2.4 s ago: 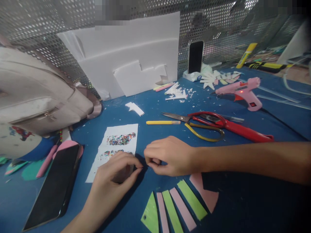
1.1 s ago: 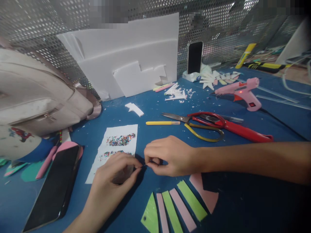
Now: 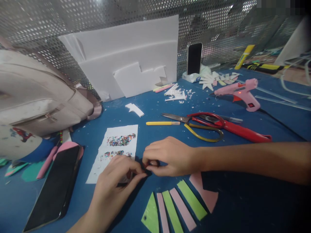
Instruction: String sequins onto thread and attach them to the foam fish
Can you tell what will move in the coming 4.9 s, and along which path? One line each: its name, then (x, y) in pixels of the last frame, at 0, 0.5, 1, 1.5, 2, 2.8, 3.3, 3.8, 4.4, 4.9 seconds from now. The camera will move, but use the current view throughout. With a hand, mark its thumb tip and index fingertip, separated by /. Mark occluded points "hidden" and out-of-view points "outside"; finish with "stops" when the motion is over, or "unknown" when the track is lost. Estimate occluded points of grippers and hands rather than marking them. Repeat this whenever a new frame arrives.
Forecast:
thin thread strung with sequins: (154, 163) (158, 148) (159, 151) (157, 156) (163, 158) (164, 158) (163, 151) (162, 154) stops
tiny sequin: hidden hidden hidden hidden hidden (130, 158) (134, 163) stops
left hand: (142, 170)/(139, 176) (138, 169)/(140, 174) (134, 164)/(139, 169) (138, 168)/(138, 176) (128, 157)/(131, 154) (129, 159)/(128, 159) (130, 163)/(130, 165) (132, 163)/(131, 163) stops
right hand: (150, 168)/(150, 168) (151, 152)/(150, 152) (151, 157)/(149, 156) (147, 165)/(147, 165) (146, 149)/(148, 151) (147, 150)/(148, 152) (151, 153)/(153, 154) (154, 159)/(158, 161) stops

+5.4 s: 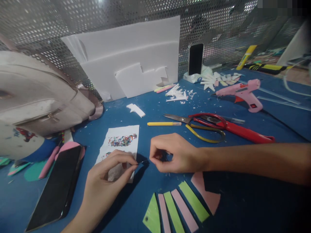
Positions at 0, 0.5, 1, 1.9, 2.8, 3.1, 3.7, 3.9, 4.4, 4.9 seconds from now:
thin thread strung with sequins: (163, 156) (162, 161) (159, 160) (158, 161) (158, 158) (159, 162) (160, 156) (161, 156) (171, 167) (172, 168)
tiny sequin: (138, 164) (142, 169) (142, 167) (142, 171) hidden hidden hidden hidden hidden hidden
left hand: (133, 165)/(135, 167) (138, 168)/(138, 167) (136, 168)/(140, 170) (139, 169)/(135, 176) (141, 183)/(142, 190) (143, 181)/(142, 190) (127, 166)/(129, 176) (124, 164)/(132, 172) (107, 150)/(112, 146) (114, 159)/(119, 160)
right hand: (155, 162)/(157, 162) (153, 163)/(155, 165) (153, 162)/(155, 164) (152, 165)/(151, 166) (153, 162)/(151, 164) (151, 169)/(148, 169) (152, 160)/(149, 161) (149, 163)/(150, 163) (150, 157)/(148, 160) (150, 159)/(149, 160)

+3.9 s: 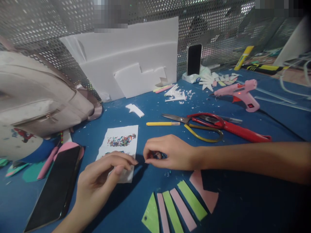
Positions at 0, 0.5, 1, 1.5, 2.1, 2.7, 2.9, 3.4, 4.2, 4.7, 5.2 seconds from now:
thin thread strung with sequins: (159, 155) (169, 166) (171, 167) (171, 168) (171, 169) (171, 169) (171, 169) (161, 157) (159, 158) (157, 160) (157, 160)
tiny sequin: hidden hidden hidden hidden hidden (115, 155) (123, 157) (137, 166) stops
left hand: (123, 164)/(131, 171) (106, 150)/(111, 146) (113, 159)/(118, 160) (113, 160)/(118, 161) (117, 159)/(120, 161) (113, 157)/(111, 159) (119, 158)/(117, 160) (132, 167)/(131, 166) (132, 166)/(130, 166) (132, 167)/(132, 166) (131, 170)/(132, 168)
right hand: (148, 163)/(149, 162) (149, 156)/(147, 159) (149, 159)/(148, 160) (149, 159)/(148, 161) (149, 160)/(148, 161) (150, 160)/(148, 161) (150, 160)/(148, 161) (152, 161)/(153, 162) (155, 160)/(156, 161) stops

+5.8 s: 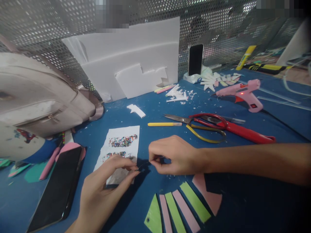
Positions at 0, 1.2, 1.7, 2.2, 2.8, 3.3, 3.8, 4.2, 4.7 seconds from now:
thin thread strung with sequins: (159, 161) (158, 164) (157, 165) (152, 169) (151, 171) (151, 174) (153, 169) (149, 175) (150, 173)
tiny sequin: (139, 170) (140, 170) (142, 172) (147, 175) (148, 176) (150, 179) (145, 180) (146, 178) (145, 177)
left hand: (133, 171)/(134, 171) (134, 171)/(136, 169) (137, 173)/(137, 172) (141, 174)/(137, 179) (144, 176)/(137, 177) (147, 178)/(140, 178) (140, 179)/(134, 181) (142, 177)/(138, 179) (140, 177)/(138, 176)
right hand: (156, 162)/(158, 164) (156, 164)/(158, 167) (154, 165)/(156, 167) (150, 171)/(146, 169) (152, 171)/(148, 172) (154, 171)/(152, 174) (157, 168)/(152, 171) (152, 175)/(150, 174) (155, 170)/(154, 172)

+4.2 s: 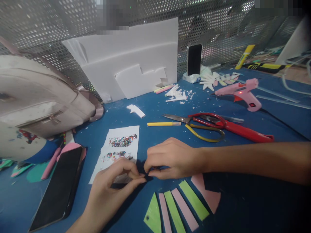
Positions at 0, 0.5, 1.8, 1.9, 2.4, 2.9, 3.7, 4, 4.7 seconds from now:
thin thread strung with sequins: (149, 173) (149, 172) (150, 172) (150, 172) (149, 174) (151, 170) (153, 163) (154, 162) (156, 160)
left hand: (141, 176)/(137, 178) (140, 176)/(137, 175) (138, 177)/(135, 167) (139, 177)/(137, 168) (144, 176)/(142, 168) (148, 177)/(143, 161) (137, 172)/(136, 163) (136, 170)/(134, 162) (120, 161)/(119, 150)
right hand: (151, 174)/(150, 173) (154, 168)/(153, 171) (157, 167)/(158, 171) (157, 168)/(157, 171) (153, 172)/(152, 172) (153, 178)/(148, 178) (157, 166)/(152, 167) (158, 166)/(150, 165) (150, 163)/(151, 164)

